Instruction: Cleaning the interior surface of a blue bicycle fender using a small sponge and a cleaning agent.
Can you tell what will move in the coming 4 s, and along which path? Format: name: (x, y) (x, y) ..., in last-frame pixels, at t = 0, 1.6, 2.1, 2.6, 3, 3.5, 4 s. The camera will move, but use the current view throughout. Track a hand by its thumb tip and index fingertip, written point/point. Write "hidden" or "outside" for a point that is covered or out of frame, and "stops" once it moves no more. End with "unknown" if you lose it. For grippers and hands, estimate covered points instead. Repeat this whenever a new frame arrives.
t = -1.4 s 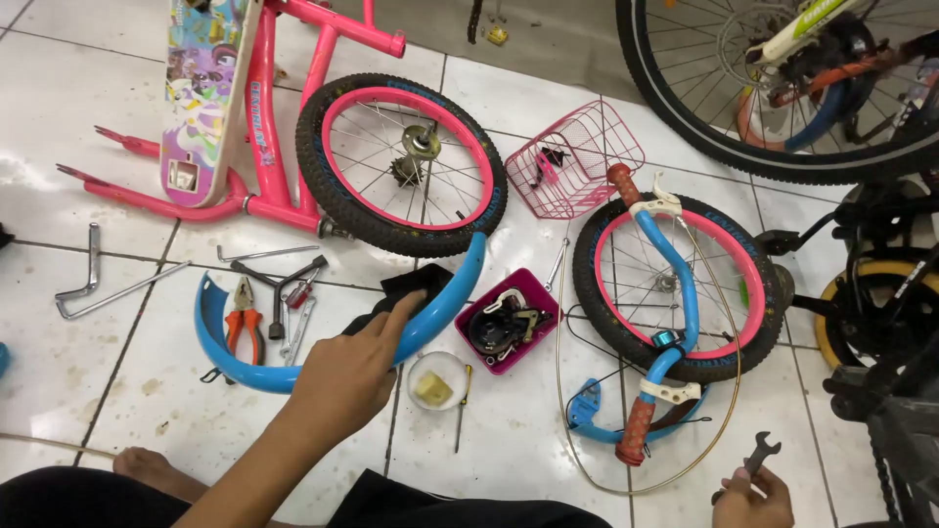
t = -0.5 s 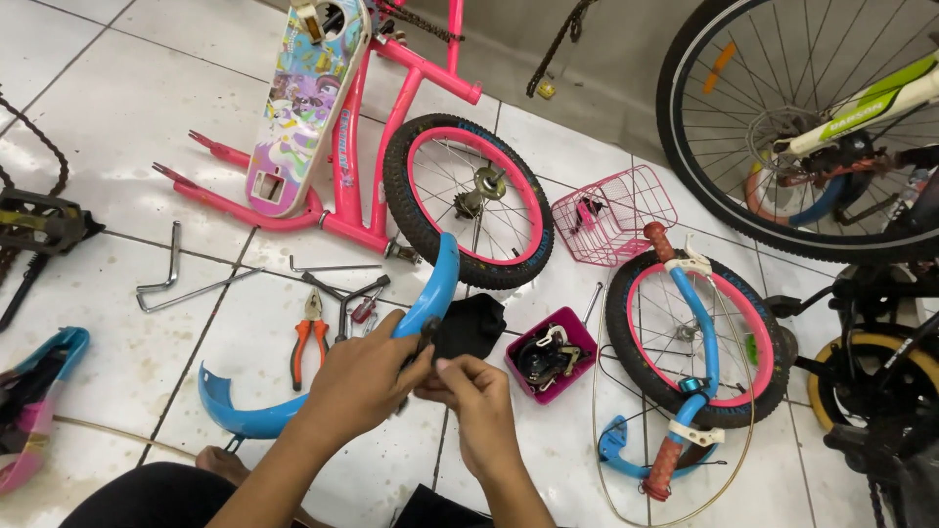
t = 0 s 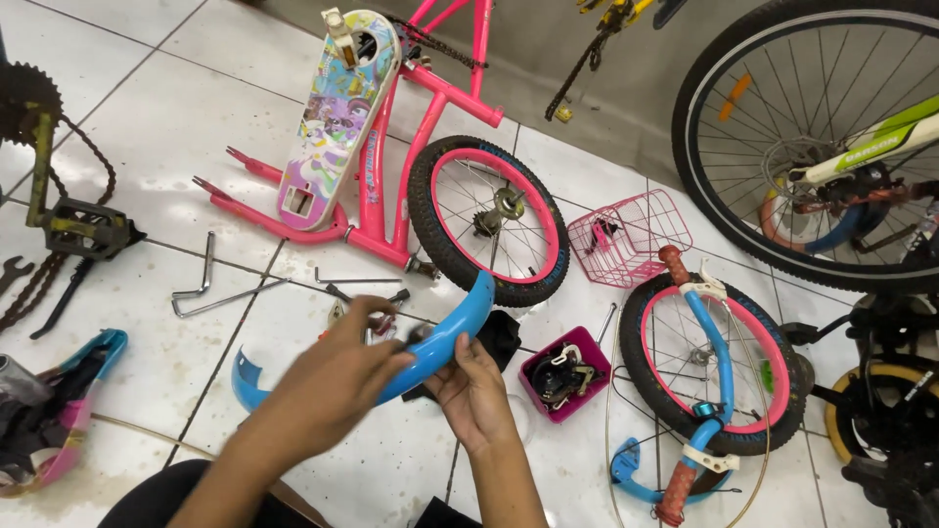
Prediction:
blue bicycle fender: (359, 390) (343, 396) (340, 399) (336, 398) (346, 392) (368, 397) (365, 403)
right hand: (465, 338)/(445, 333) (451, 356)/(431, 349) (449, 355)/(429, 348) (445, 351)/(424, 344) (453, 346)/(432, 342) (500, 387)/(489, 386) (498, 433)/(496, 406)

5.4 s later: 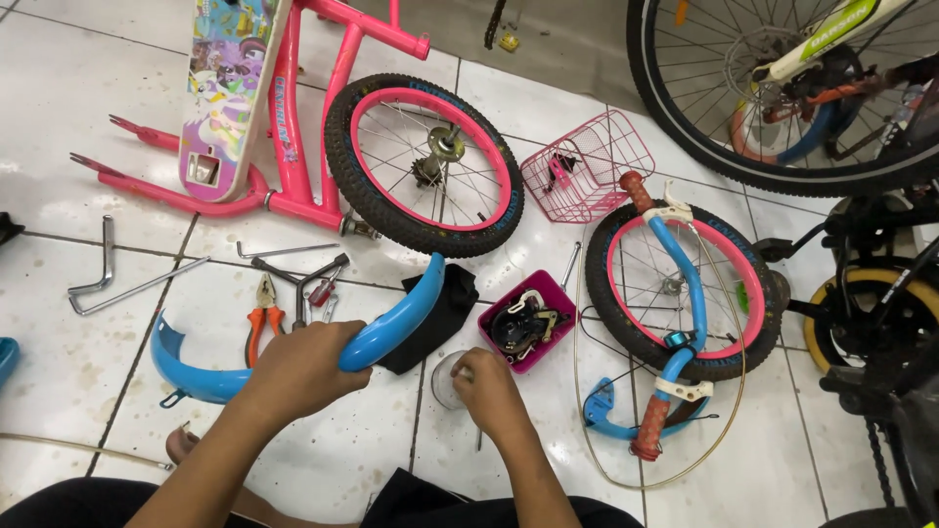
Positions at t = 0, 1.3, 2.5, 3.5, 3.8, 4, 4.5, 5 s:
blue bicycle fender: (293, 373) (290, 376) (284, 373) (250, 393) (260, 393) (266, 398) (241, 416) (241, 412)
left hand: (373, 381)/(359, 329) (369, 384)/(355, 334) (363, 385)/(353, 335) (352, 388)/(345, 346) (375, 368)/(366, 330) (389, 355)/(379, 320) (389, 336)/(380, 360) (385, 352)/(383, 370)
right hand: (460, 381)/(453, 380) (466, 388)/(460, 377) (469, 380)/(460, 373) (459, 381)/(456, 370) (463, 378)/(459, 369) (464, 378)/(461, 369) (461, 371)/(459, 360) (467, 363)/(461, 353)

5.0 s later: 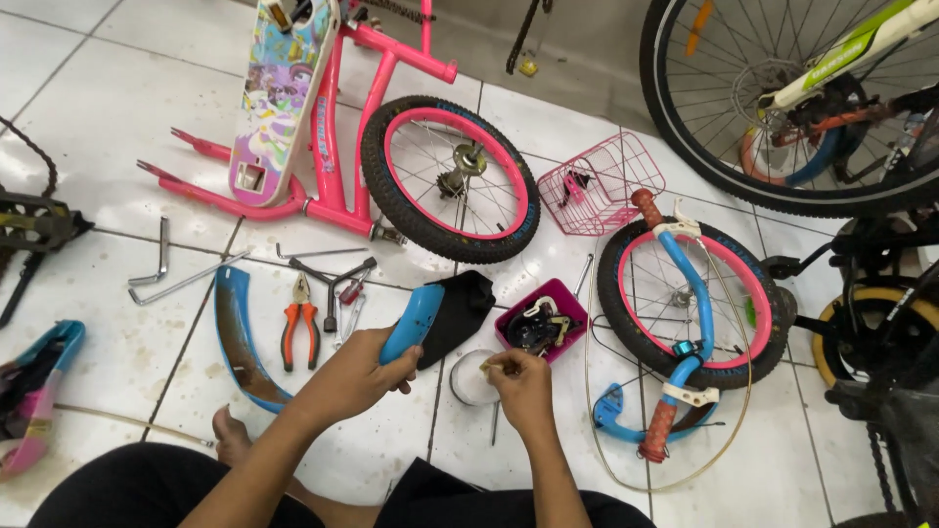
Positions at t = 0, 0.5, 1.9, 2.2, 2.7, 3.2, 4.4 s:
small yellow sponge: (494, 365) (464, 334) (460, 334) (462, 333) (444, 359) (464, 338) (465, 337)
left hand: (417, 357)/(414, 374) (428, 395)/(421, 401) (434, 398)/(420, 405) (436, 390)/(422, 402) (435, 399)/(422, 389) (438, 406)/(420, 403) (436, 409)/(416, 406)
right hand: (491, 373)/(486, 363) (464, 350)/(467, 329) (457, 350)/(462, 340) (458, 346)/(463, 340) (449, 361)/(451, 355) (465, 349)/(468, 339) (465, 346)/(468, 334)

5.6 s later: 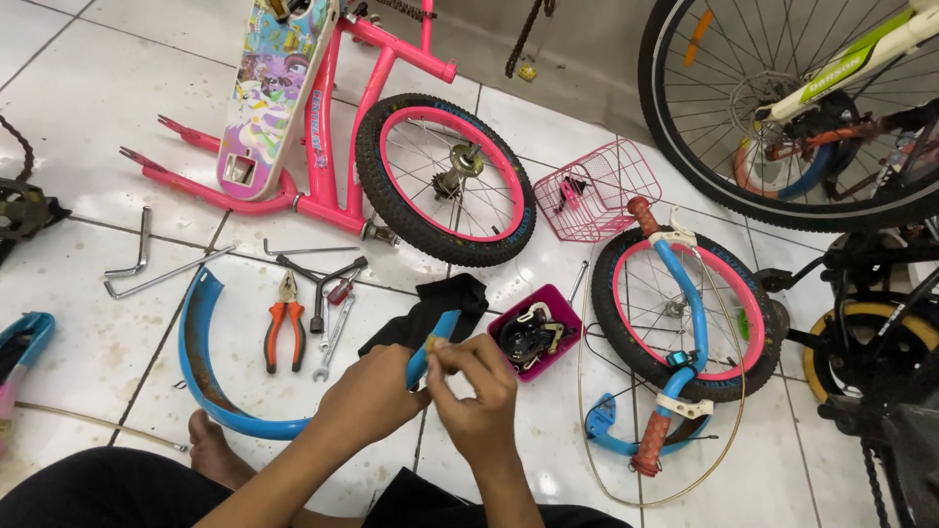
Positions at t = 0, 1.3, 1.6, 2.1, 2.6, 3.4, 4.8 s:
blue bicycle fender: (264, 427) (251, 422) (258, 421) (250, 414) (246, 408) (234, 408) (248, 405)
small yellow sponge: (436, 345) (420, 362) (458, 335) (423, 357) (418, 359) (426, 355) (436, 353)
left hand: (420, 398)/(404, 402) (419, 394)/(405, 398) (418, 401)/(401, 398) (415, 392)/(400, 395) (413, 399)/(391, 392) (413, 398)/(395, 388) (413, 389)/(395, 382)
right hand: (428, 365)/(430, 355) (423, 376)/(422, 365) (452, 350)/(452, 342) (426, 371)/(426, 362) (418, 367)/(418, 358) (428, 365)/(429, 356) (431, 367)/(432, 355)

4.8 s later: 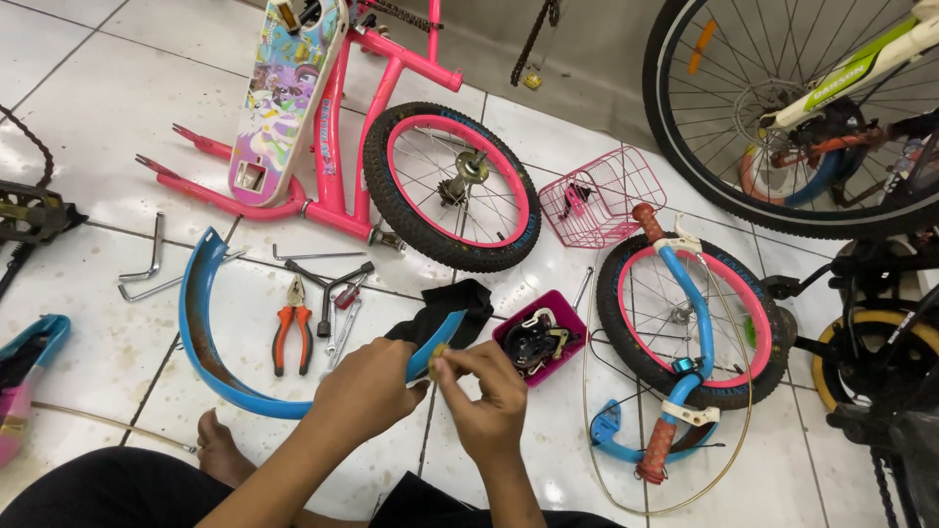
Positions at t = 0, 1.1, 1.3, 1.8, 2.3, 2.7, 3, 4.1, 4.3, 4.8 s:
blue bicycle fender: (255, 403) (250, 408) (248, 409) (250, 408) (242, 395) (230, 403) (240, 416) (240, 406) (248, 403) (237, 406)
small yellow sponge: (439, 353) (450, 351) (440, 355) (439, 344) (430, 376) (430, 392) (475, 375) (469, 341) (427, 376) (461, 345)
left hand: (416, 389)/(399, 383) (418, 396)/(403, 391) (417, 400)/(401, 392) (418, 392)/(397, 389) (416, 386)/(403, 391) (422, 391)/(407, 390) (426, 417)/(414, 405) (412, 409)/(402, 399) (409, 402)/(402, 396) (403, 399)/(395, 398)
right hand: (433, 367)/(435, 355) (441, 364)/(444, 359) (438, 365)/(441, 360) (432, 357)/(437, 348) (430, 380)/(433, 377) (429, 406)/(433, 394) (469, 387)/(477, 369) (460, 363)/(466, 345) (432, 392)/(435, 374) (452, 362)/(457, 351)

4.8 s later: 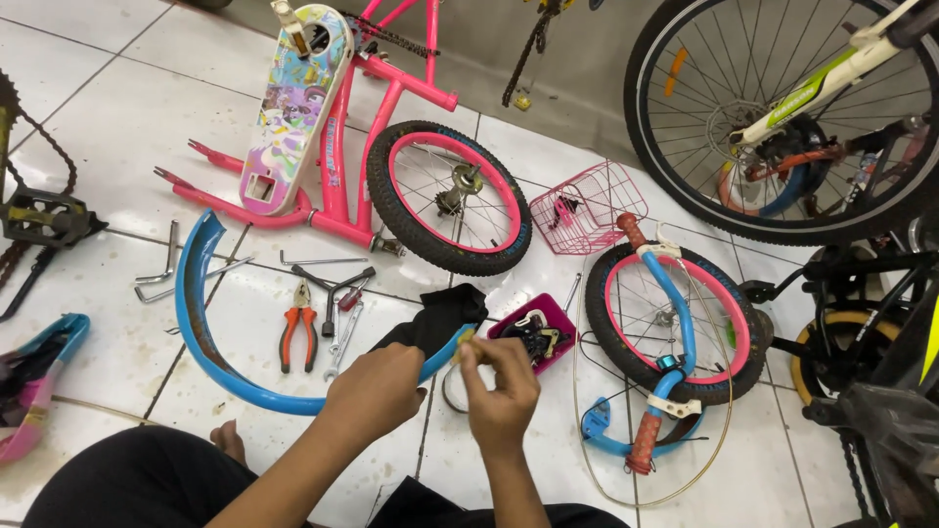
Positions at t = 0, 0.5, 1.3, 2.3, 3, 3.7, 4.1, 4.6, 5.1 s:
blue bicycle fender: (257, 395) (260, 390) (282, 389) (260, 370) (304, 325) (309, 348) (325, 349) (329, 348) (334, 349)
small yellow sponge: (465, 339) (443, 357) (479, 344) (426, 369) (461, 341) (452, 333) (446, 342) (472, 336) (475, 334)
left hand: (409, 393)/(402, 391) (411, 386)/(403, 384) (415, 396)/(402, 394) (367, 413)/(363, 385) (353, 365)/(372, 308) (392, 367)/(385, 320) (400, 362)/(396, 305) (399, 368)/(404, 306) (399, 371)/(405, 309)
right hand: (456, 355)/(462, 345) (438, 370)/(442, 368) (492, 344)/(490, 333) (436, 369)/(441, 359) (473, 338)/(474, 333) (445, 349)/(453, 334) (443, 355)/(448, 336) (466, 349)/(473, 330) (466, 348)/(473, 328)

